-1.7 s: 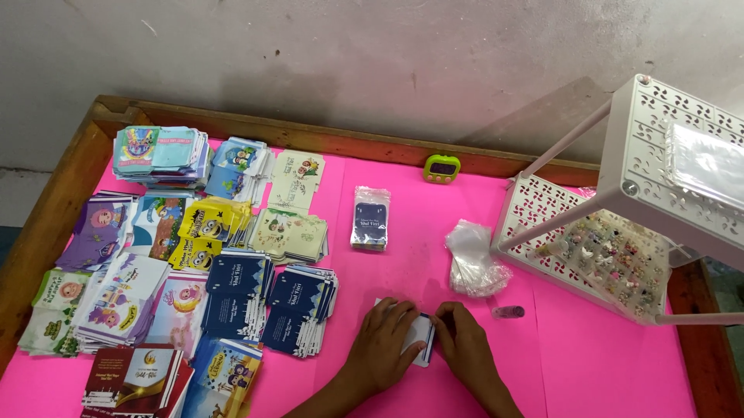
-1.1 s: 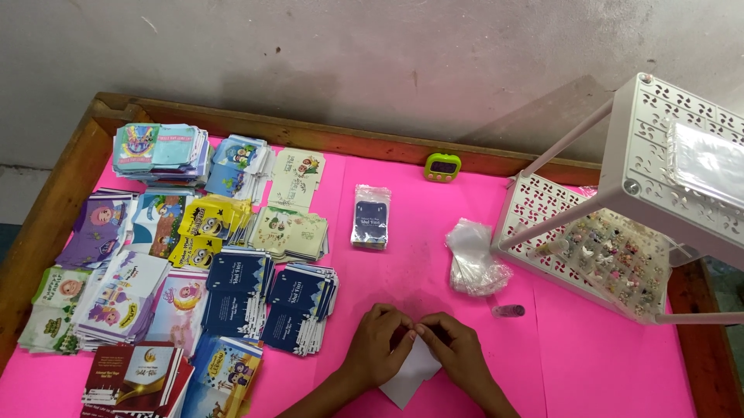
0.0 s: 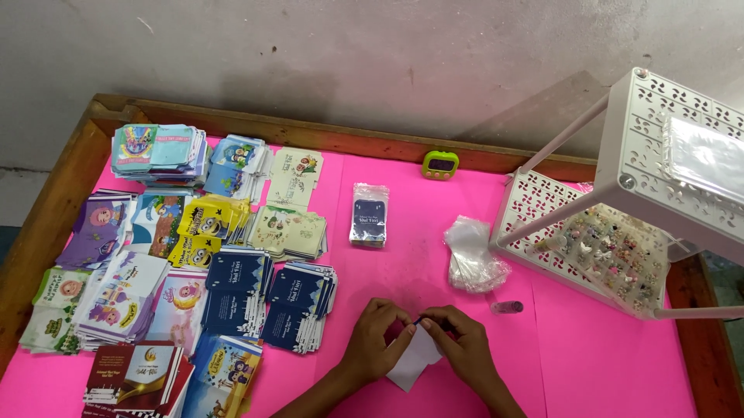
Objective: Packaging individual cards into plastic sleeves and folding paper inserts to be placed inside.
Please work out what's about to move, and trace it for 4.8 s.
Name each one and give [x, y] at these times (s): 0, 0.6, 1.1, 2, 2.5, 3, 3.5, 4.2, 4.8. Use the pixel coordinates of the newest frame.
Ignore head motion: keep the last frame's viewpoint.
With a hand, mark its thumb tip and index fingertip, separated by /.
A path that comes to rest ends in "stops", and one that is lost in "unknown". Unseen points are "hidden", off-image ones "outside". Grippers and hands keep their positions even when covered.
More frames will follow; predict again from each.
navy printed paper envelope: [414, 356] [401, 347] [404, 343] [419, 338] [412, 315] [420, 301] [423, 302] [424, 299] [426, 352]
left hand: [412, 328]/[409, 326] [395, 311]/[393, 312] [395, 307]/[395, 309] [405, 320]/[409, 309] [393, 305]/[393, 295] [404, 318]/[403, 298] [406, 322]/[404, 306] [411, 322]/[408, 304] [403, 333]/[412, 325]
right hand: [424, 324]/[420, 317] [430, 328]/[426, 326] [427, 324]/[421, 323] [444, 311]/[440, 305] [435, 324]/[422, 317] [433, 322]/[432, 314] [432, 317]/[452, 303] [430, 321]/[449, 296] [426, 326]/[416, 324]

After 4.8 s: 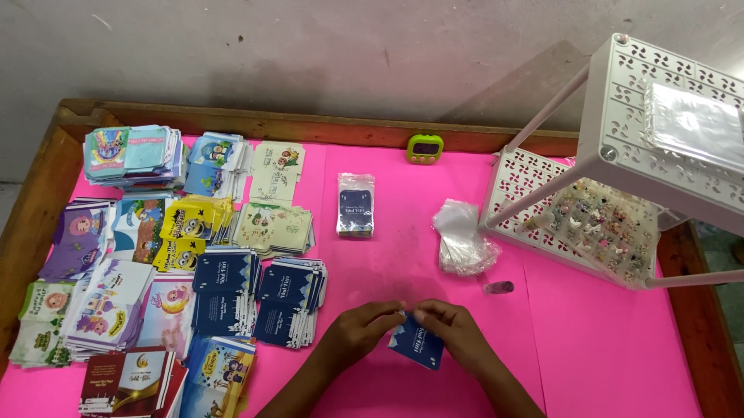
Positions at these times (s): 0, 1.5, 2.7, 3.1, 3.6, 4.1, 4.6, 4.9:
navy printed paper envelope: [417, 340] [407, 331] [414, 339] [408, 338] [395, 312] [413, 320] [406, 310] [411, 316]
clear plastic sleeve: hidden hidden hidden hidden hidden [462, 235] [394, 278] [368, 280]
left hand: [394, 323]/[402, 315] [396, 305]/[396, 302] [407, 319]/[413, 312] [401, 310]/[403, 310] [380, 288]/[375, 278] [404, 323]/[403, 304] [400, 309]/[392, 278] [372, 288]/[377, 282]
right hand: [417, 315]/[407, 312] [418, 312]/[411, 305] [413, 316]/[416, 318] [410, 318]/[409, 316] [437, 294]/[439, 282] [440, 282]/[465, 251] [404, 326]/[410, 286] [413, 317]/[420, 291]

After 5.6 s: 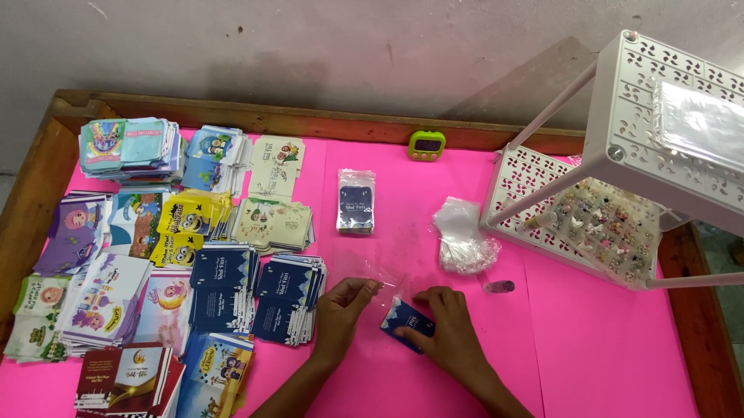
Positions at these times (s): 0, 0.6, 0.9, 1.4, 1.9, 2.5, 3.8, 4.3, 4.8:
navy printed paper envelope: [408, 325] [436, 302] [419, 310] [406, 297] [400, 298] [396, 296] [399, 285] [395, 291] [403, 288]
clear plastic sleeve: [372, 279] [374, 282] [383, 283] [381, 286] [393, 295] [394, 294] [399, 285] [395, 291] [403, 286]
left hand: [373, 286]/[377, 283] [375, 287]/[379, 285] [384, 294]/[391, 293] [383, 294]/[383, 282] [394, 304]/[390, 283] [407, 312]/[404, 311] [387, 299]/[384, 290] [394, 306]/[390, 294] [388, 300]/[387, 291]
right hand: [398, 332]/[415, 297] [436, 302]/[450, 284] [418, 310]/[428, 294] [421, 307]/[431, 285] [424, 308]/[438, 294] [424, 309]/[441, 297] [429, 306]/[439, 287] [419, 314]/[436, 287] [427, 306]/[448, 288]

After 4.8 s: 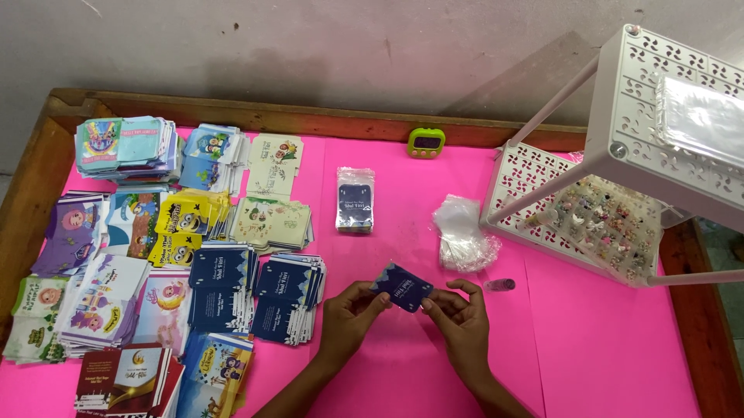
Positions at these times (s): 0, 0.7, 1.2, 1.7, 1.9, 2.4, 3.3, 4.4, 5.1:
navy printed paper envelope: [402, 287] [385, 282] [407, 291] [425, 313] [431, 319] [405, 288] [351, 208] stops
clear plastic sleeve: [402, 286] [387, 281] [409, 283] [429, 303] [434, 311] [407, 281] [352, 201] stops
left hand: [387, 299]/[386, 290] [379, 297]/[375, 283] [389, 300]/[391, 297] [406, 318]/[408, 314] [411, 322]/[412, 322] [388, 298]/[390, 294] [387, 311]/[388, 297] [391, 315]/[395, 302] [369, 299]/[369, 295]
right hand: [427, 305]/[448, 287] [440, 297]/[458, 280] [426, 303]/[424, 300] [412, 315]/[408, 303] [414, 310]/[412, 302] [410, 312]/[412, 309] [359, 223]/[375, 224] [351, 238]/[349, 213] [363, 259]/[357, 238]

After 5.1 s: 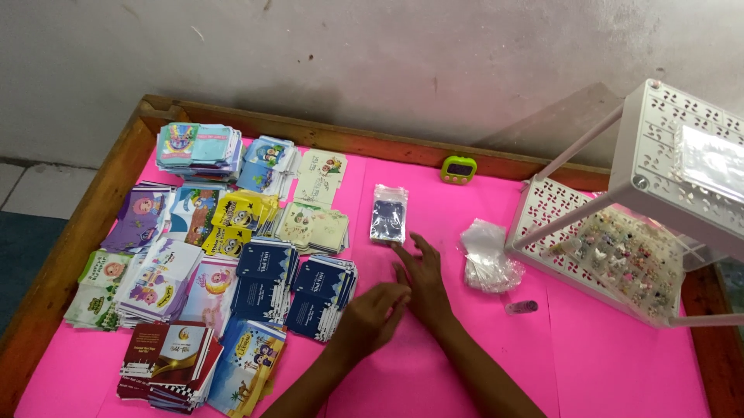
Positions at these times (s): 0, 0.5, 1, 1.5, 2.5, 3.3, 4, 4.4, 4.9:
navy printed paper envelope: [316, 298] [316, 298] [330, 302] [409, 287] [424, 301] stops
small purple glue stick: [522, 307] [522, 307] [522, 307] [502, 315] [462, 333] [459, 342] [447, 306] [448, 309] [455, 338]
left hand: [405, 298]/[405, 294] [339, 277]/[340, 259] [341, 269]/[341, 266] [414, 319]/[409, 308] [429, 320]/[430, 300] [423, 325]/[428, 310] stops
right hand: [396, 267]/[394, 245] [423, 318]/[422, 299] [422, 317]/[423, 297] [495, 306]/[515, 298] [453, 329]/[457, 312] [449, 335]/[454, 329] [440, 301]/[444, 296] [439, 305]/[445, 299] [447, 333]/[454, 326]

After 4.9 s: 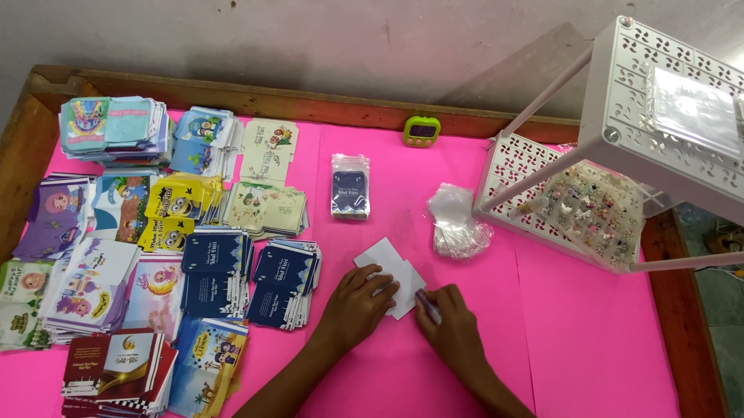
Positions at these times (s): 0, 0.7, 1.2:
small purple glue stick: [428, 307] [411, 329] [418, 279]
left hand: [391, 298]/[395, 284] [390, 298]/[396, 282] [393, 299]/[389, 267]
right hand: [418, 305]/[426, 296] [399, 329]/[404, 320] [409, 278]/[414, 271]

